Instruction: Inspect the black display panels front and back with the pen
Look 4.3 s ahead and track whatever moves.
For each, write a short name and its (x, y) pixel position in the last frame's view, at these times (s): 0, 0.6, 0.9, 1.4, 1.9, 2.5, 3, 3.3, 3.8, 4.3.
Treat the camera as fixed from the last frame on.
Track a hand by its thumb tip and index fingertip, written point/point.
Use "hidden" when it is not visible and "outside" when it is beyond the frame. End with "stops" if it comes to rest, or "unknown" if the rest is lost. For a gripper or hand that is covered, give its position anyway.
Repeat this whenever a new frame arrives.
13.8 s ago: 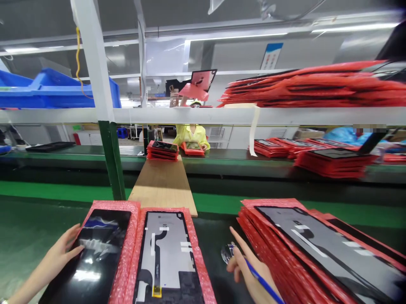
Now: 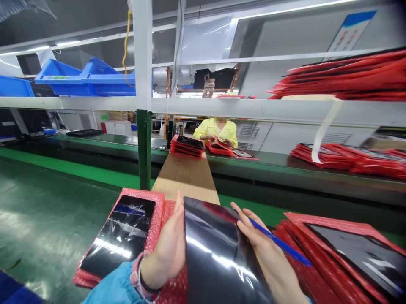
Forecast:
blue pen: (279, 242) (213, 228) (281, 274) (289, 299) (256, 279) (241, 267) (295, 288) outside (349, 295) outside
black display panel: (222, 258) (192, 257) (191, 255) (127, 235) (129, 228) stops
black display panel: hidden hidden hidden (194, 250) (194, 250) (194, 250) (199, 242) (209, 230) (217, 228) (214, 228)
red bubble-wrap sleeve: (174, 283) (174, 283) (226, 254) (158, 239) (147, 192) stops
left hand: (181, 206)/(177, 193) (171, 230)/(164, 227) (173, 223)/(172, 215) (124, 214)/(122, 208) (153, 230)/(153, 217) (172, 241)/(169, 227) (191, 232)/(190, 214) (194, 208)/(184, 186) (196, 208)/(180, 181) (195, 205)/(182, 180)
right hand: (237, 219)/(239, 210) (207, 212)/(208, 207) (249, 237)/(236, 233) (283, 277)/(265, 258) (221, 254)/(223, 268) (211, 254)/(228, 270) (246, 236)/(229, 240) (274, 240)/(246, 226) (255, 229)/(267, 255) (271, 238)/(252, 241)

